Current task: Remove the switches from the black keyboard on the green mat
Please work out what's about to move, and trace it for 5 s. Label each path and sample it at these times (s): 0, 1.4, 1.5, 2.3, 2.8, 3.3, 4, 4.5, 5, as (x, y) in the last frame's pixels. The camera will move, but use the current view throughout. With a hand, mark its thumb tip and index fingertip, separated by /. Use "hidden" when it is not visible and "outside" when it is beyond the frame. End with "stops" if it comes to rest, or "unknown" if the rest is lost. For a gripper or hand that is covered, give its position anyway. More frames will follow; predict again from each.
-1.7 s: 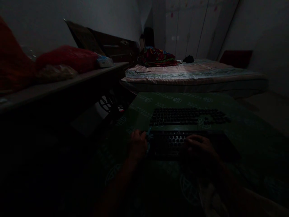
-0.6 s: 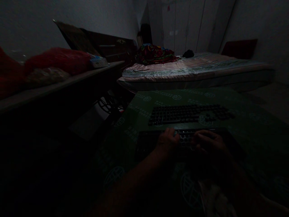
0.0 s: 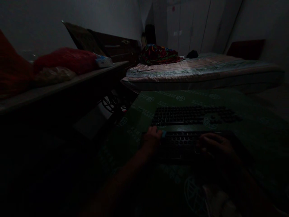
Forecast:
small blue cleaning cloth: (163, 134) (200, 138) (202, 141) (205, 134) (200, 135) (202, 131) (222, 133) (232, 132) (235, 133)
thin metal tool: hidden (230, 125) (236, 126) (240, 123) (250, 123) hidden hidden hidden hidden
left hand: (159, 137)/(160, 137) (197, 139)/(196, 138) (199, 141)/(198, 139) (205, 134)/(202, 134) (199, 138)/(200, 135) (199, 133)/(201, 132) (218, 135)/(220, 132) (228, 135)/(227, 134) (230, 136)/(229, 136)
right hand: (202, 138)/(201, 139) (225, 125)/(207, 132) (228, 124)/(210, 131) (234, 122)/(218, 128) (252, 121)/(235, 126) (263, 121)/(243, 126) (240, 135)/(235, 134) (243, 130)/(236, 134) unknown

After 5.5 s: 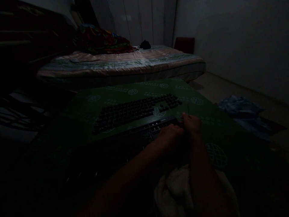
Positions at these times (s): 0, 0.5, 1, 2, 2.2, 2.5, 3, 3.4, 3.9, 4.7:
small blue cleaning cloth: hidden hidden hidden (182, 136) (171, 134) (158, 125) (162, 120) (164, 120) (153, 129) (165, 124)
left hand: (179, 135)/(181, 134) (182, 136)/(183, 135) (182, 140)/(182, 139) (176, 141)/(181, 138) (165, 140)/(171, 132) (154, 131)/(156, 125) (161, 125)/(160, 117) (130, 163)/(126, 141) (119, 169)/(113, 147) (122, 166)/(114, 146)
right hand: (183, 114)/(180, 119) (186, 112)/(181, 118) (183, 115)/(181, 120) (183, 115)/(180, 120) (183, 114)/(181, 120) (174, 114)/(173, 116) (163, 127)/(161, 114) (168, 125)/(163, 114) (156, 134)/(152, 126) (165, 128)/(163, 122)

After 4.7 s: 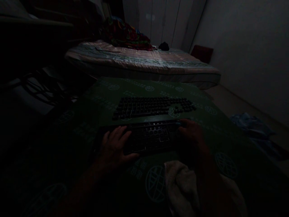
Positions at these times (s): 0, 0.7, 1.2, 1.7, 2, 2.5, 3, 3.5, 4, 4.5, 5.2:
small blue cleaning cloth: (179, 124) (178, 122) (174, 120) (169, 118) (175, 115) (182, 117) (189, 119) (197, 121) (191, 124) (192, 124) hidden
right hand: (180, 127)/(178, 122) (180, 124)/(179, 119) (177, 124)/(173, 118) (174, 123)/(169, 122) (178, 120)/(174, 120) (178, 123)/(172, 120) (186, 125)/(180, 121) (195, 125)/(189, 120) (189, 128)/(183, 121) (194, 134)/(185, 128) (198, 138)/(191, 132)

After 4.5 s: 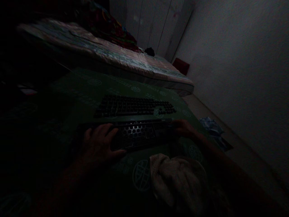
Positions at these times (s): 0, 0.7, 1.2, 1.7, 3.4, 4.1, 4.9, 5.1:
thin metal tool: hidden hidden (170, 123) hidden hidden (172, 135) stops
right hand: (175, 132)/(168, 128) (177, 136)/(172, 131) (174, 129)/(170, 125) (174, 129)/(168, 123) (172, 137)/(167, 131) (178, 138)/(175, 137) (178, 139)/(173, 136) (175, 141)/(169, 136)

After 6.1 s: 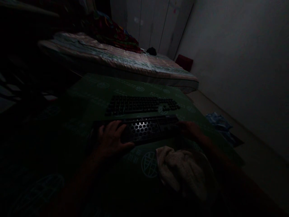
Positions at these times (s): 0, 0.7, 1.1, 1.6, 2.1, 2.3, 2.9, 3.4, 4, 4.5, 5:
small blue cleaning cloth: hidden hidden hidden hidden hidden (172, 119) (173, 122) (175, 124) (176, 127) (172, 122) (171, 117)
thin metal tool: (175, 128) (172, 126) (171, 126) (166, 122) (171, 128) hidden hidden hidden hidden hidden hidden
right hand: (179, 130)/(175, 126) (178, 129)/(174, 126) (179, 130)/(175, 127) (173, 124)/(170, 121) (178, 129)/(175, 128) (175, 123)/(170, 122) (174, 125)/(172, 126) (176, 129)/(173, 130) (177, 133)/(174, 132) (173, 126)/(170, 125) (171, 121)/(169, 120)

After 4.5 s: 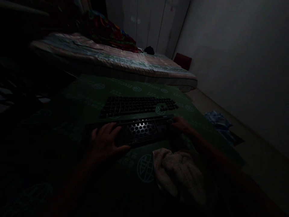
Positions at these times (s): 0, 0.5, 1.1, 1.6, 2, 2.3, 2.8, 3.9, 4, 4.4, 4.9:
small blue cleaning cloth: (170, 122) (169, 118) (170, 118) (171, 122) (172, 126) (165, 117) (166, 122) (167, 120) hidden hidden hidden
right hand: (171, 127)/(168, 126) (169, 121)/(167, 120) (170, 122)/(170, 123) unknown

